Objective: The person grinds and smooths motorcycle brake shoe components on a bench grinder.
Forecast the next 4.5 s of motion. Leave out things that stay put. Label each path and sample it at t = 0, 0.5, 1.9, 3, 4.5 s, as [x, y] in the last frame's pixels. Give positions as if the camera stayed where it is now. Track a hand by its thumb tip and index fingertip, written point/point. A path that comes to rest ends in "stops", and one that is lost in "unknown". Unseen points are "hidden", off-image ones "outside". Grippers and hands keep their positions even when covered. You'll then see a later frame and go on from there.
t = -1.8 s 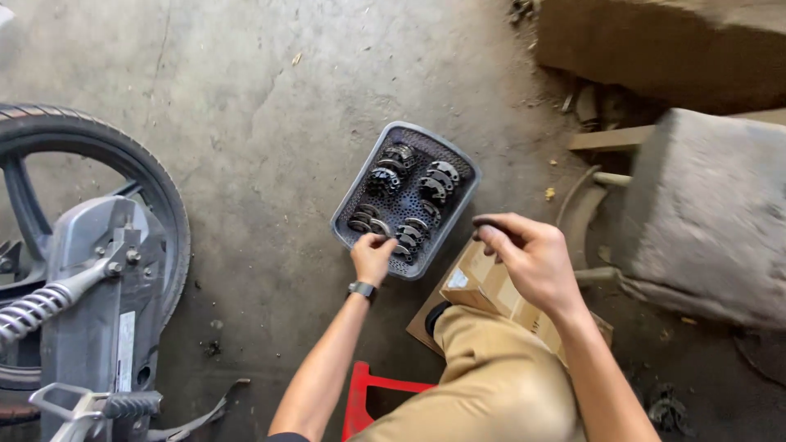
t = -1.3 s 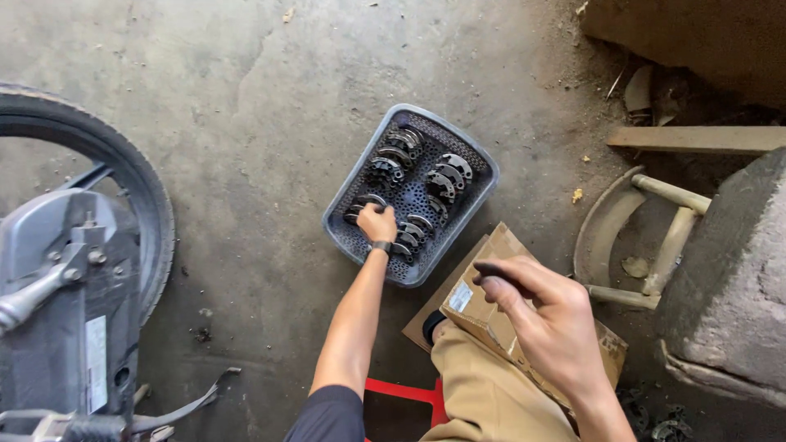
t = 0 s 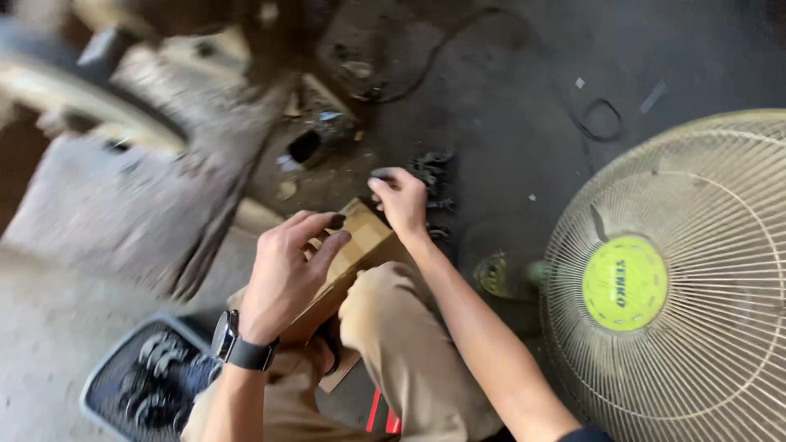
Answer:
curved metal brake shoe: [335, 222] [413, 160] [353, 167] [260, 185] [267, 189]
dark curved brake shoe: [383, 174] [463, 207] hidden hidden hidden
left hand: [343, 233]/[336, 216] [416, 172]/[414, 158] [354, 201]/[330, 173] [247, 192]/[241, 190] [257, 197]/[249, 192]
right hand: [374, 180]/[372, 175] [459, 205]/[459, 207] [357, 144]/[364, 164] [286, 171]/[280, 166] [287, 168]/[280, 164]

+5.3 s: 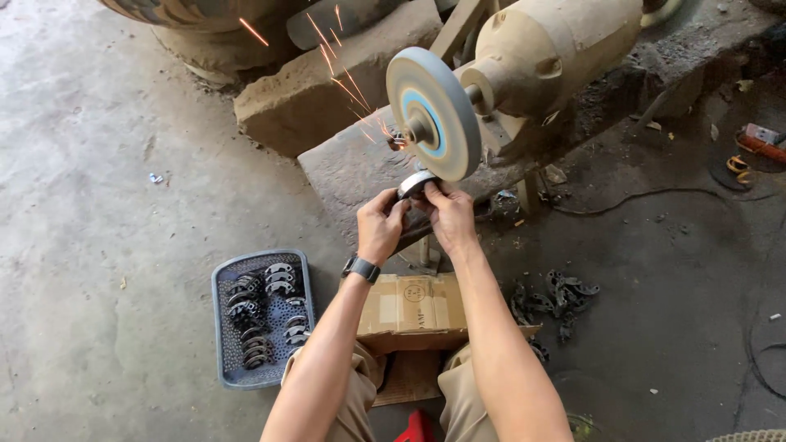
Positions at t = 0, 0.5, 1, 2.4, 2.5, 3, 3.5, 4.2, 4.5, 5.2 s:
curved metal brake shoe: [416, 183] [425, 192] [424, 187] [426, 182] [421, 184] [430, 191] [432, 190] [419, 189] [420, 189] [418, 180]
left hand: [404, 202]/[401, 192] [422, 204]/[422, 200] [421, 197]/[416, 186] [421, 196]/[417, 189] [410, 198]/[406, 190] [426, 196]/[423, 189] [430, 197]/[429, 192] [414, 201]/[411, 199] [415, 205]/[415, 203] [405, 199]/[404, 190]
right hand: [433, 182]/[428, 174] [447, 181]/[439, 174] [449, 178]/[443, 172] [449, 179]/[444, 172] [442, 182]/[436, 173] [455, 182]/[449, 177] [459, 181]/[452, 174] [439, 187]/[434, 181] [438, 181]/[432, 179] [433, 180]/[430, 172]

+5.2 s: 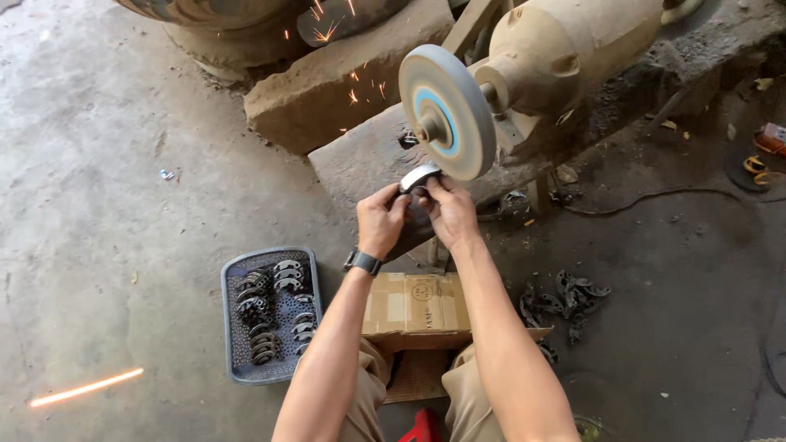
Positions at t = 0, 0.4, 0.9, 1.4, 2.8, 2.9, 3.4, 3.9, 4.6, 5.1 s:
curved metal brake shoe: [419, 177] [411, 186] [409, 180] [413, 179] [413, 183] [412, 180] [412, 182] [405, 180] [399, 181] [413, 177]
left hand: [406, 197]/[405, 188] [402, 203]/[404, 195] [402, 197]/[404, 189] [403, 197]/[405, 190] [405, 200]/[406, 193] [401, 199]/[402, 192] [403, 198]/[402, 188] [396, 196]/[396, 188] [384, 197]/[382, 185] [405, 196]/[403, 185]
right hand: [434, 177]/[431, 169] [429, 187]/[423, 183] [428, 180]/[422, 174] [430, 183]/[424, 179] [432, 186]/[426, 181] [427, 186]/[423, 182] [429, 187]/[422, 184] [423, 183]/[418, 177] [414, 185]/[407, 179] [431, 179]/[426, 172]

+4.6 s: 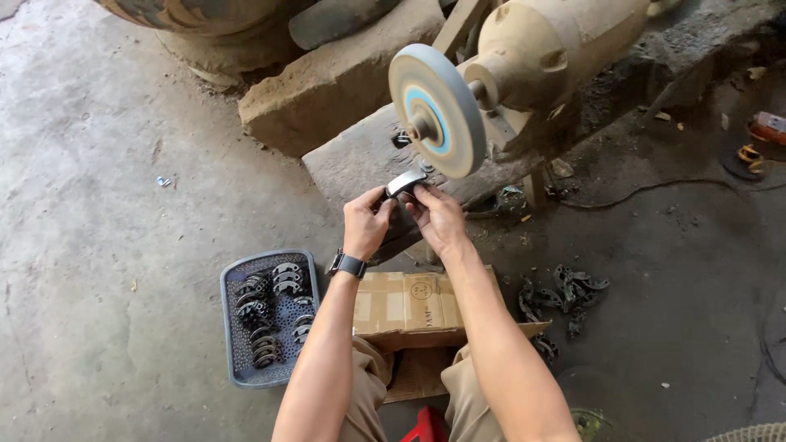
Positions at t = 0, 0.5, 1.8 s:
left hand: [390, 198]/[388, 186] [411, 197]/[409, 186] [403, 197]/[401, 184]
right hand: [420, 186]/[413, 180] [437, 180]/[432, 173] [430, 183]/[424, 178]

